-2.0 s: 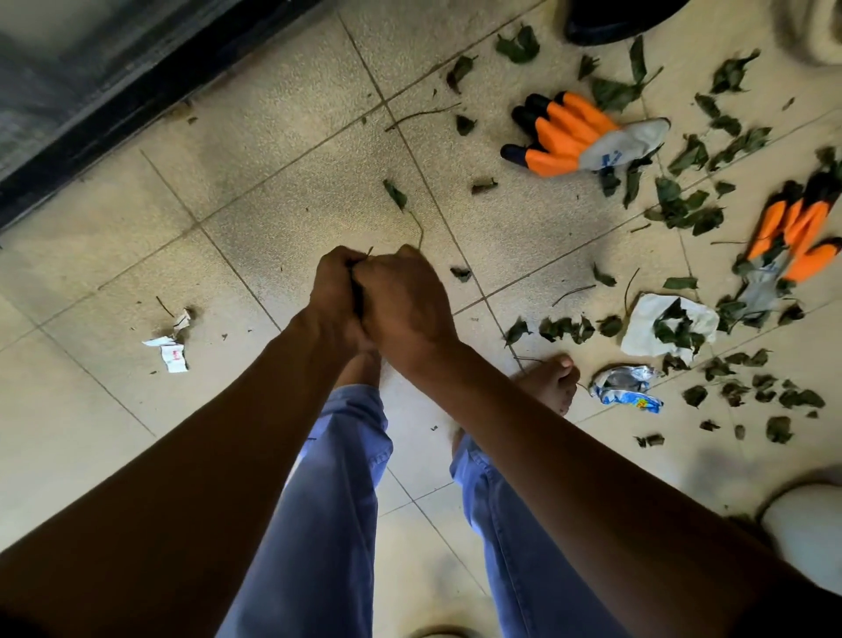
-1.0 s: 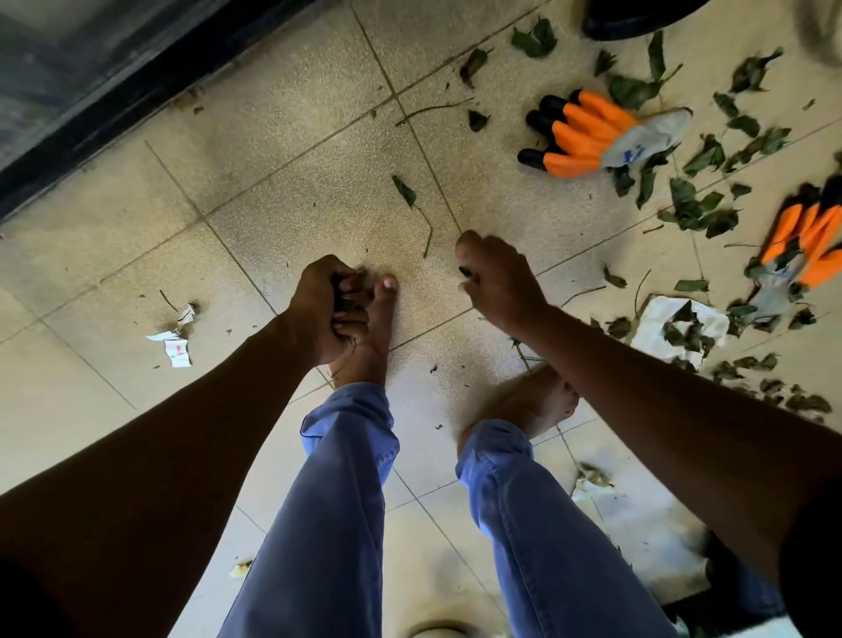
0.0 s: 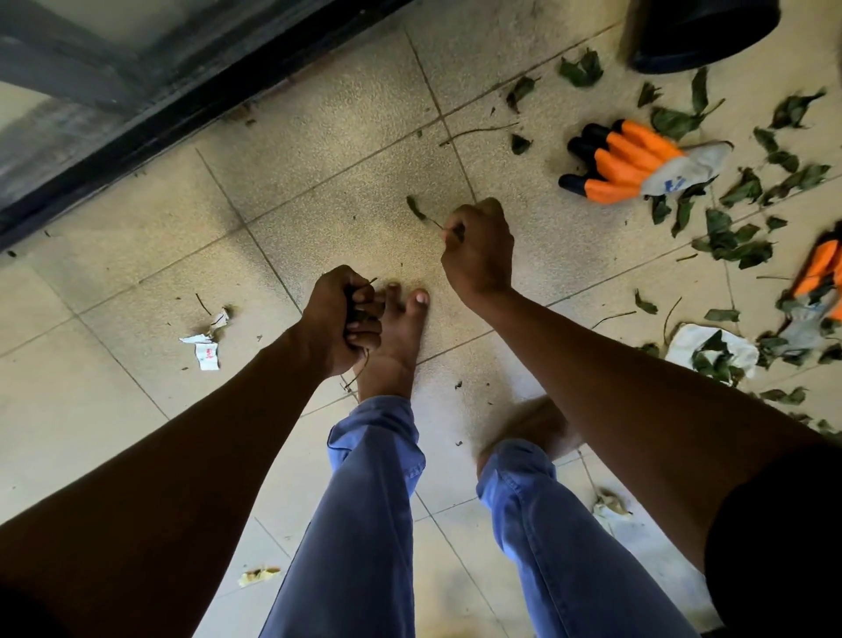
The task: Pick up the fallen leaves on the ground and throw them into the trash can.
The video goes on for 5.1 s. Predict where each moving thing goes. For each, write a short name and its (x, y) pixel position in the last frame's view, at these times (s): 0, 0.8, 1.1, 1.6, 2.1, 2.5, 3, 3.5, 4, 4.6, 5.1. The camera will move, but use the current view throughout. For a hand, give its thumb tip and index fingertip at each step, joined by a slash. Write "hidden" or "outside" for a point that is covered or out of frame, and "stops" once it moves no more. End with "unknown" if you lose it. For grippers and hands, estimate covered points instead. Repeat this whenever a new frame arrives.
bunch of leaves and stems: (353, 310) (333, 295) (337, 304) (353, 288) (359, 289) (363, 286) (361, 288) (409, 305) (402, 309) (503, 333) (557, 376)
leaf with long stem: (417, 209) (390, 209) (493, 156) hidden hidden hidden hidden hidden hidden hidden hidden
curled dark leaf: (520, 92) (520, 92) (520, 92) (521, 97) (551, 92) (524, 104) (483, 165) (494, 160) (483, 259) hidden hidden
long thin twig: (479, 130) (479, 130) (479, 130) (479, 130) (479, 130) (479, 130) (464, 167) (469, 162) (443, 251) hidden hidden
left hand: (366, 290)/(353, 299) (349, 275)/(335, 285) (352, 283)/(339, 292) (370, 264)/(356, 275) (375, 268)/(360, 278) (379, 263)/(366, 273) (376, 266)/(362, 277) (421, 279)/(411, 294) (410, 282)/(402, 297) (519, 295)/(520, 306) unknown
right hand: (454, 240)/(450, 238) (406, 211)/(398, 207) (514, 165)/(504, 159) (533, 117)/(529, 88) (572, 88)/(556, 87) (529, 101)/(520, 100) (497, 169)/(485, 165) (518, 156)/(503, 130) (482, 269)/(478, 264) (520, 320)/(524, 305) (556, 369)/(561, 367)

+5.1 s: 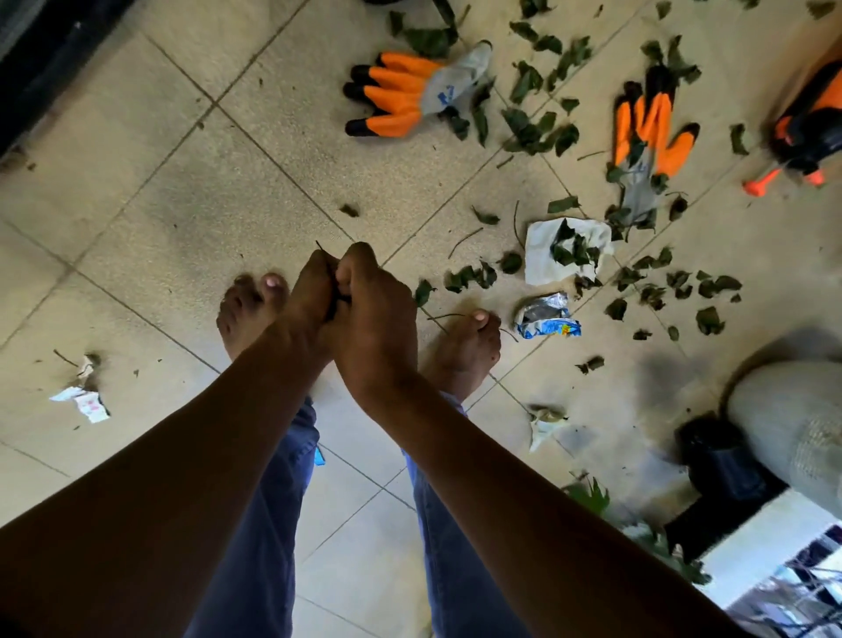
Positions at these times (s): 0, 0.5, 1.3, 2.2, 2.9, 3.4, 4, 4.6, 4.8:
bunch of leaves and stems: (334, 292) (367, 299) (342, 300) (354, 315) (361, 311) (354, 300) (329, 299) (334, 285) (342, 278)
right hand: (325, 285)/(340, 284) (438, 315)/(448, 302) (467, 321)/(471, 317) (516, 358)/(514, 344) (524, 314)/(527, 302) (515, 290)/(516, 292) (505, 257)/(504, 260) (493, 262)/(492, 255) (506, 241)/(505, 210)

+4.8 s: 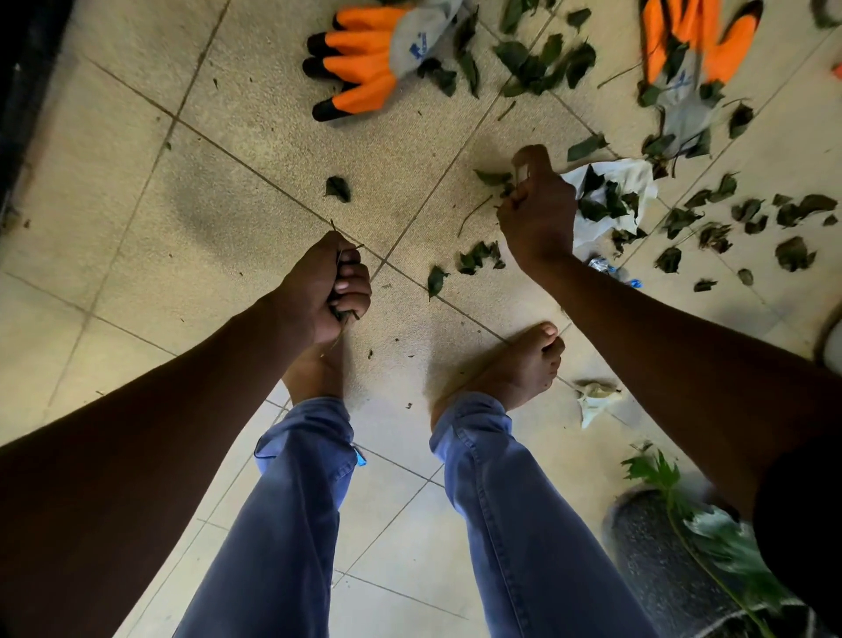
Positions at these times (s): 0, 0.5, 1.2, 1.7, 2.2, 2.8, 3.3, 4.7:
bunch of leaves and stems: (337, 287) (348, 287) (374, 254) (382, 267) (380, 280) (343, 279) (345, 304) (333, 273)
cluster of curled leaves: (479, 257) (479, 257) (479, 257) (479, 257) (479, 257) (479, 257) (439, 280) hidden
left hand: (355, 256)/(338, 262) (366, 252)/(351, 258) (396, 218)/(390, 236) (386, 237)/(367, 259) (380, 241)/(371, 257) (358, 241)/(345, 253) (362, 265)/(336, 280) (340, 250)/(322, 268)
right hand: (520, 207)/(514, 171) (500, 201)/(496, 195) (396, 241)/(385, 226) (398, 288)/(402, 263) (394, 277)/(419, 266) (428, 300)/(470, 253) (448, 280)/(440, 277) (427, 290)/(420, 260)

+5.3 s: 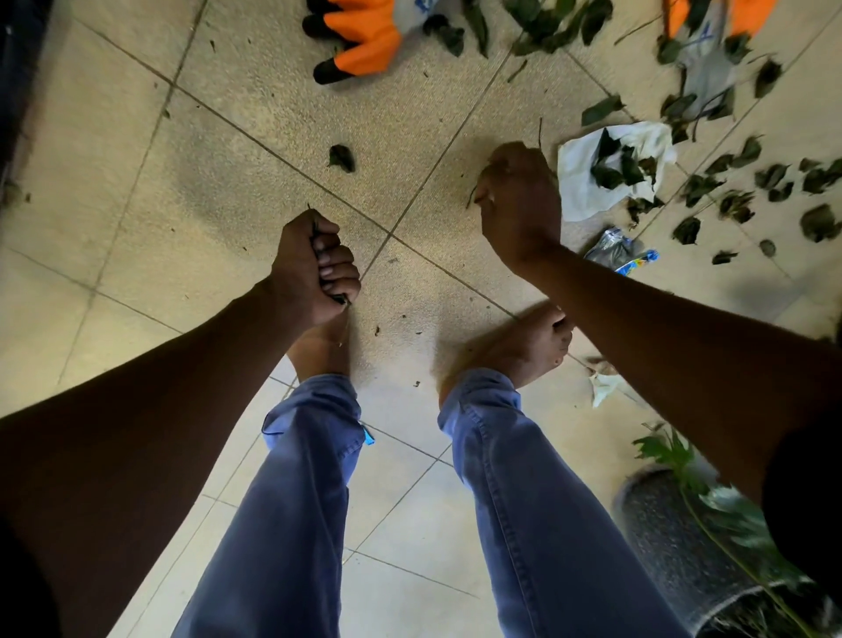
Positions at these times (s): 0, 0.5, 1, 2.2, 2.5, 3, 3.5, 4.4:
bunch of leaves and stems: (321, 266) (307, 262) (273, 245) (428, 240) (525, 290) (573, 315) (563, 296) (549, 265)
thin bent twig: (472, 195) (463, 188) (332, 176) hidden hidden hidden hidden hidden
left hand: (339, 235)/(314, 250) (326, 231)/(301, 245) (285, 208)/(257, 224) (438, 211)/(453, 228) (525, 265)/(529, 284) (592, 286)/(601, 293) (593, 264)/(599, 270) (578, 227)/(566, 232)
right hand: (499, 199)/(489, 197) (475, 195)/(472, 186) (352, 180)/(330, 154) (450, 240)/(456, 222) (574, 278)/(593, 282) (686, 320)/(689, 317) (661, 317)/(671, 298) (715, 215)/(719, 212)

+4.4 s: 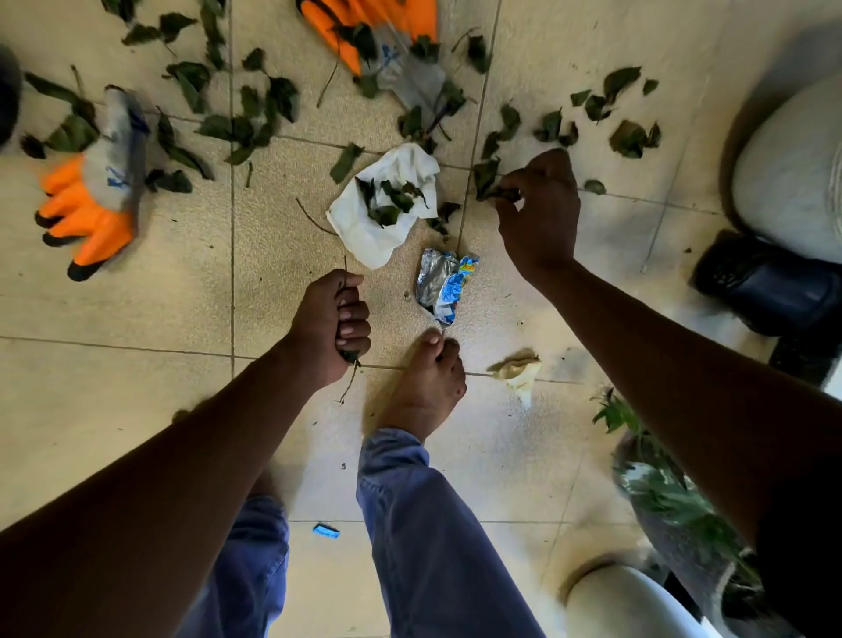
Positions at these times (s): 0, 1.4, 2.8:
bunch of leaves and stems: (343, 335) (355, 317) (231, 270)
left hand: (361, 283)/(334, 303) (368, 258)/(344, 285) (246, 207)/(248, 229)
right hand: (499, 198)/(502, 192) (453, 198)/(459, 187) (213, 254)/(233, 243)

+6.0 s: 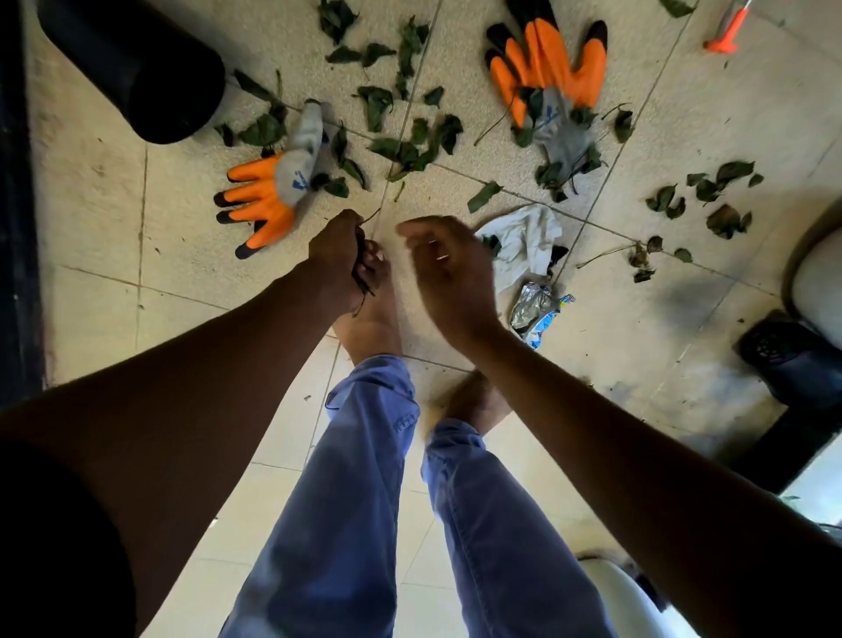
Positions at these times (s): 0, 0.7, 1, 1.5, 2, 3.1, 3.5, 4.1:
bunch of leaves and stems: (359, 263) (364, 286) (365, 287) (353, 286) (356, 282) (332, 277) (334, 270) (337, 258)
curved twig: hidden (443, 232) (454, 244) (444, 239) (463, 201) hidden hidden hidden
clump of green leaves: (416, 145) (416, 145) (416, 145) (416, 145) (416, 145) (400, 149) (364, 133) (320, 188)
left hand: (362, 224)/(357, 237) (379, 246)/(378, 257) (379, 249)/(378, 259) (366, 243)/(362, 257) (369, 239)/(365, 254) (348, 241)/(335, 257) unknown
right hand: (422, 244)/(405, 235) (456, 273)/(439, 269) (494, 263)/(485, 258) (464, 253)/(460, 252) (489, 215)/(479, 213) (383, 182)/(418, 100) (408, 174)/(386, 145) (312, 229)/(309, 203)

